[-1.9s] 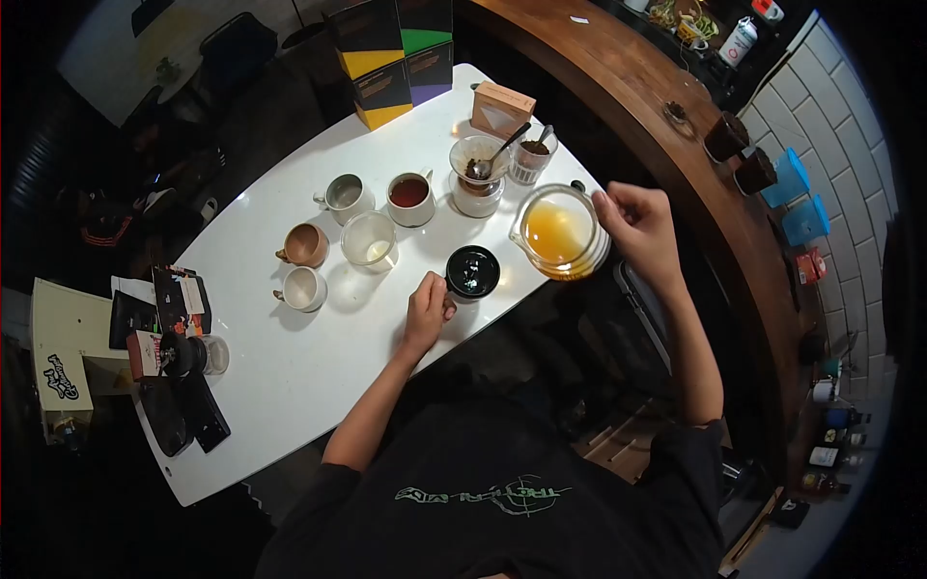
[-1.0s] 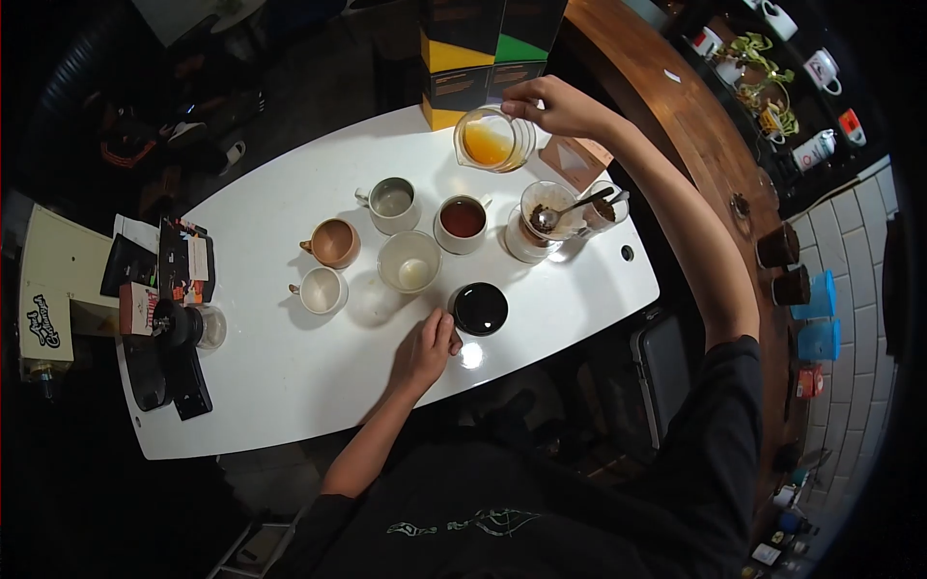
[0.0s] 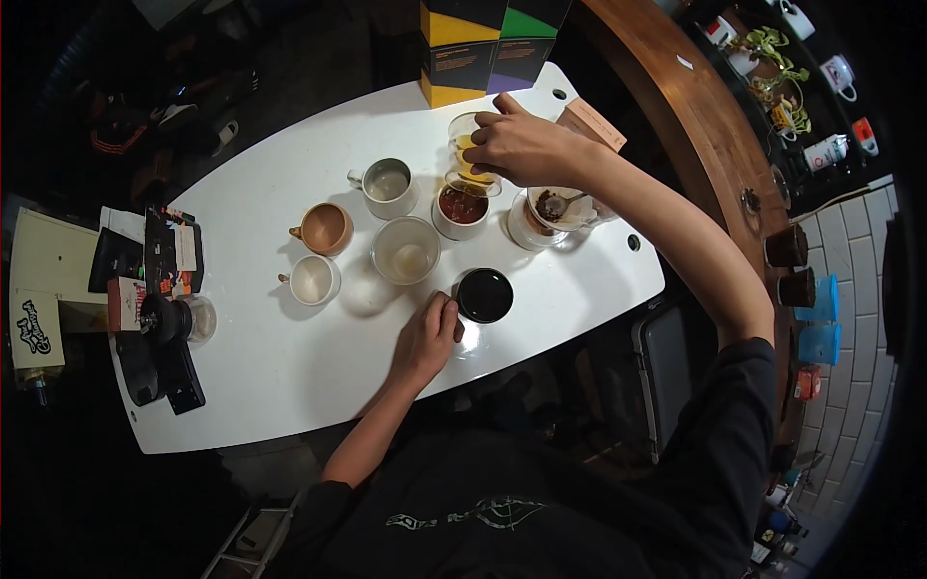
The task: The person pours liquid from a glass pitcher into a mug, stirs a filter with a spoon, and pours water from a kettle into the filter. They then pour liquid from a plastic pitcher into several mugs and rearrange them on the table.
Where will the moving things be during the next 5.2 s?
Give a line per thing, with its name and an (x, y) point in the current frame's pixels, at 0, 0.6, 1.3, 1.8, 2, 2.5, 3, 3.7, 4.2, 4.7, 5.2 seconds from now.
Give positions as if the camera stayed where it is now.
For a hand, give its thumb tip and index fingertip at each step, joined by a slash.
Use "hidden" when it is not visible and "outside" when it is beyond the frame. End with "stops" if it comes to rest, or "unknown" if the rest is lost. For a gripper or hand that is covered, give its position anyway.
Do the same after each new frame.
glass pitcher: (469, 156) (452, 156) (458, 151) (459, 150) (474, 131) (688, 144) (627, 293) (626, 326) (652, 348) (680, 362) (773, 412)
coffee dripper with paper filter: (558, 207) (558, 207) (558, 207) (558, 207) (558, 207) (558, 207) (558, 207) (562, 203) (558, 199) (567, 206) (695, 300)
metal spoon: (571, 200) (571, 200) (571, 200) (571, 200) (571, 200) (571, 200) (571, 200) (587, 191) (584, 189) (597, 196) (714, 305)
left hand: (454, 302)/(454, 317) (458, 304)/(454, 309) (454, 318)/(437, 304) (462, 327)/(437, 302) (459, 334)/(429, 310) (452, 355)/(442, 343) (506, 360)/(499, 348) (580, 245)/(544, 170) (577, 235)/(549, 169) (586, 242)/(563, 172) (690, 347)/(716, 259)
right hand: (481, 170)/(491, 165) (483, 186)/(475, 184) (489, 188)/(484, 178) (496, 195)/(487, 186) (486, 176)/(503, 160) (785, 195)/(751, 185) (669, 321)/(650, 330) (673, 353)/(655, 368) (691, 381)/(674, 389) (714, 395)/(699, 406) (793, 445)/(780, 450)

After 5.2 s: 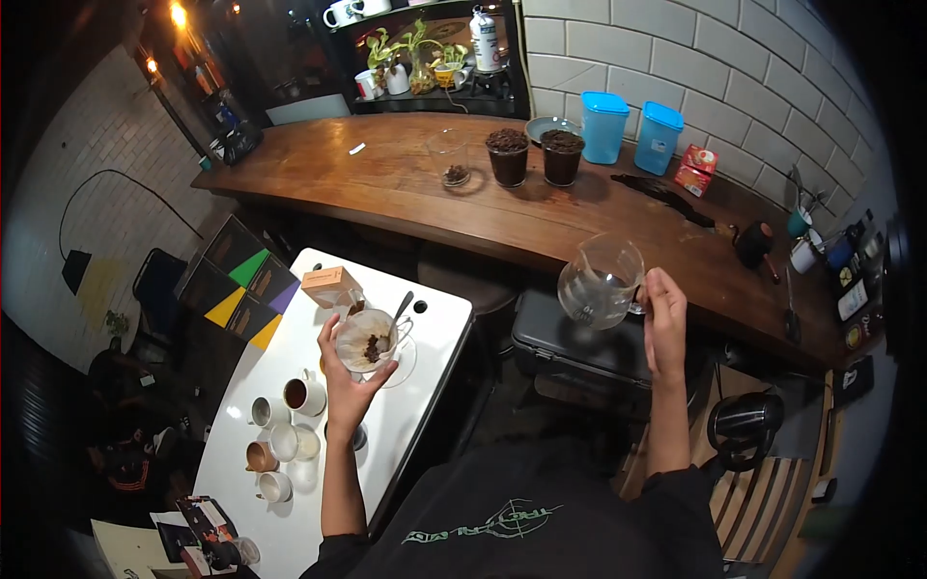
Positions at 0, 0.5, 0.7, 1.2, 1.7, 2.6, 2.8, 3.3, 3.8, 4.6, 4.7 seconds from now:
glass pitcher: (600, 281) (668, 233) (660, 232) (652, 235) stops
coffee dripper with paper filter: (366, 342) (559, 243) (615, 205) (665, 183) (670, 177) (663, 183) stops
metal spoon: (392, 323) (597, 221) (649, 187) (693, 174) stops
black gooseneck kettle: (755, 243) (755, 243) (755, 243) (755, 243) (755, 243) (755, 243) (756, 244) (758, 237) (750, 145) (719, 119) (715, 117)
left hand: (398, 365)/(337, 316) (589, 272)/(534, 194) (643, 231)/(598, 161) (688, 207)/(655, 149) (691, 201)/(662, 149) (683, 218)/(649, 154) (684, 214)/(649, 152) (672, 217)/(649, 178) stops
right hand: (653, 272)/(646, 295) (708, 233)/(700, 248) (698, 226)/(693, 243) (688, 227)/(683, 241) (686, 224)/(679, 238) (786, 258)/(783, 268) (780, 254)/(766, 272) (774, 249)/(770, 263) (776, 164)/(773, 184) (746, 136)/(743, 155) (743, 134)/(741, 153)

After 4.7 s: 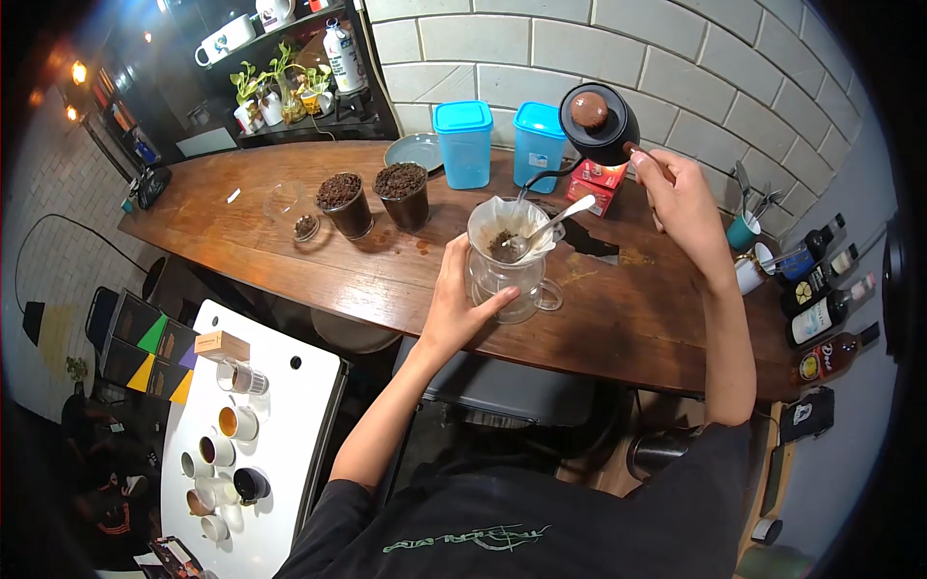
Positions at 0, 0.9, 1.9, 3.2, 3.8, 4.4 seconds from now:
black gooseneck kettle: (598, 124) (615, 132) (590, 127) (664, 276) (652, 284) (654, 290)
left hand: (516, 290)/(481, 237) (518, 290)/(482, 241) (517, 294)/(481, 235) (440, 400)/(436, 403) (418, 416)/(417, 420) (366, 429)/(365, 421)
right hand: (635, 153)/(635, 179) (654, 165)/(655, 186) (631, 156)/(632, 172) (695, 296)/(684, 311) (678, 304)/(669, 322) (646, 374)/(641, 380)

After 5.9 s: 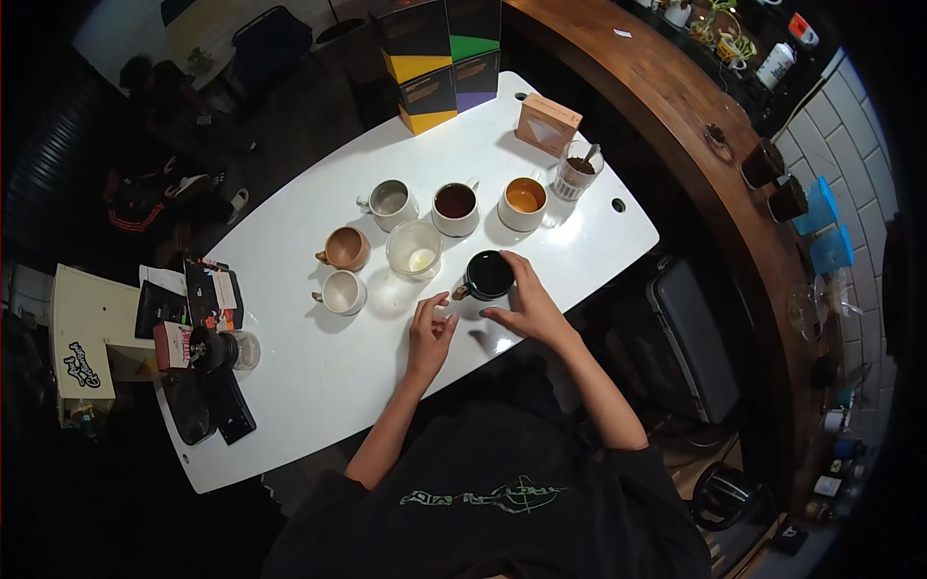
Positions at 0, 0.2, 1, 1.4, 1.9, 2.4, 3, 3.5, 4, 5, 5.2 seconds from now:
black mug with gold handle: (488, 275) (489, 275) (510, 258) (493, 184) (401, 124) (383, 148) (391, 159) (395, 157) stops
white mug of dark coffee: (455, 208) (455, 208) (455, 208) (455, 208) (455, 208) (455, 208) (455, 208) (455, 208) (449, 210) (423, 166) (387, 140)
right hand: (488, 311)/(508, 250) (488, 305)/(501, 243) (511, 290)/(517, 226) (493, 220)/(495, 149) (406, 147)/(408, 97) (389, 170)/(386, 127) (404, 178)/(392, 139) (403, 176)/(399, 135) (464, 235)/(433, 186) (446, 177)/(410, 140) (405, 150)/(367, 114)

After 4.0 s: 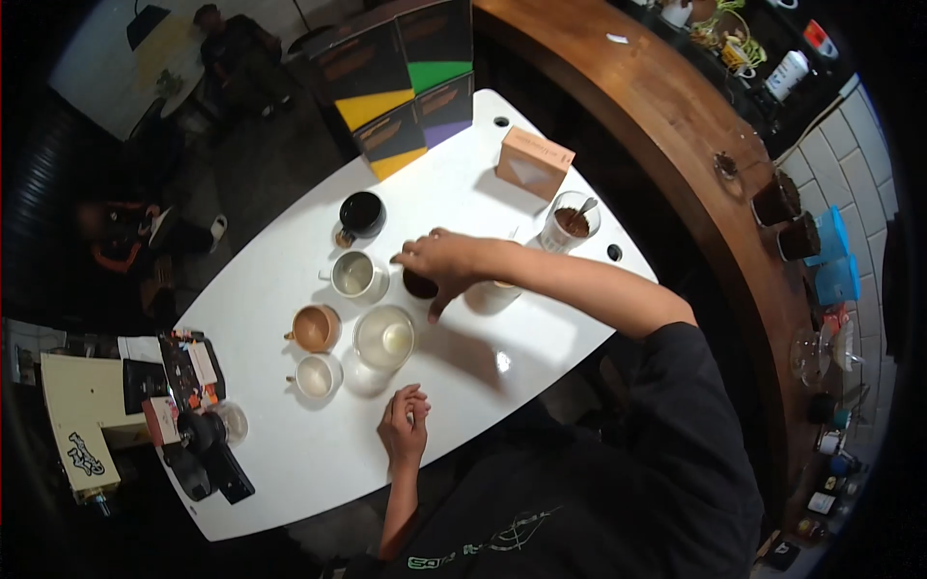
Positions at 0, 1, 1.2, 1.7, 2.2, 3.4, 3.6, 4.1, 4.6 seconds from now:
white mug of dark coffee: (422, 282) (384, 245) (337, 218) (284, 248) (293, 259) (302, 256) stops
left hand: (422, 397)/(418, 389) (422, 399)/(419, 390) (423, 398)/(419, 390) (424, 399)/(418, 389) (424, 399)/(420, 387) (417, 386)/(370, 367) (424, 370)/(369, 352) (423, 394)/(404, 389) (535, 445)/(517, 460)
right hand: (439, 319)/(400, 260) (410, 265)/(364, 219) (358, 236)/(309, 191) (301, 264)/(266, 231) (310, 273)/(276, 246) (361, 288)/(315, 282) (363, 292)/(329, 294) (388, 292)/(351, 262) (583, 480)/(586, 470)

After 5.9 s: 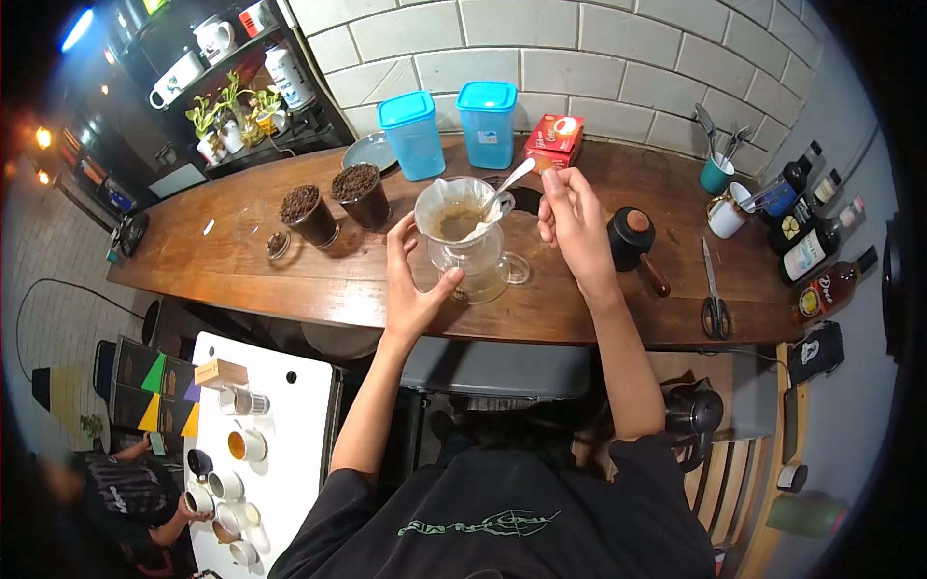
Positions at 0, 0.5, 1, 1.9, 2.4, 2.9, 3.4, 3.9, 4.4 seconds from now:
metal spoon: (503, 188) (498, 191) (461, 195) (469, 201) (495, 195) (497, 203) stops
left hand: (464, 270)/(415, 215) (469, 278)/(435, 221) (471, 281)/(434, 220) (464, 277)/(431, 223) (464, 280)/(430, 225) (411, 313)/(380, 263) (383, 363)/(375, 347) (407, 395)/(430, 340) (413, 405)/(425, 341)
right hand: (548, 174)/(545, 196) (505, 171)/(515, 185) (470, 190)/(488, 186) (468, 194)/(486, 197) (505, 173)/(514, 192) (503, 185)/(515, 202) (569, 200)/(577, 227) (427, 375)/(419, 350) (409, 397)/(392, 341)

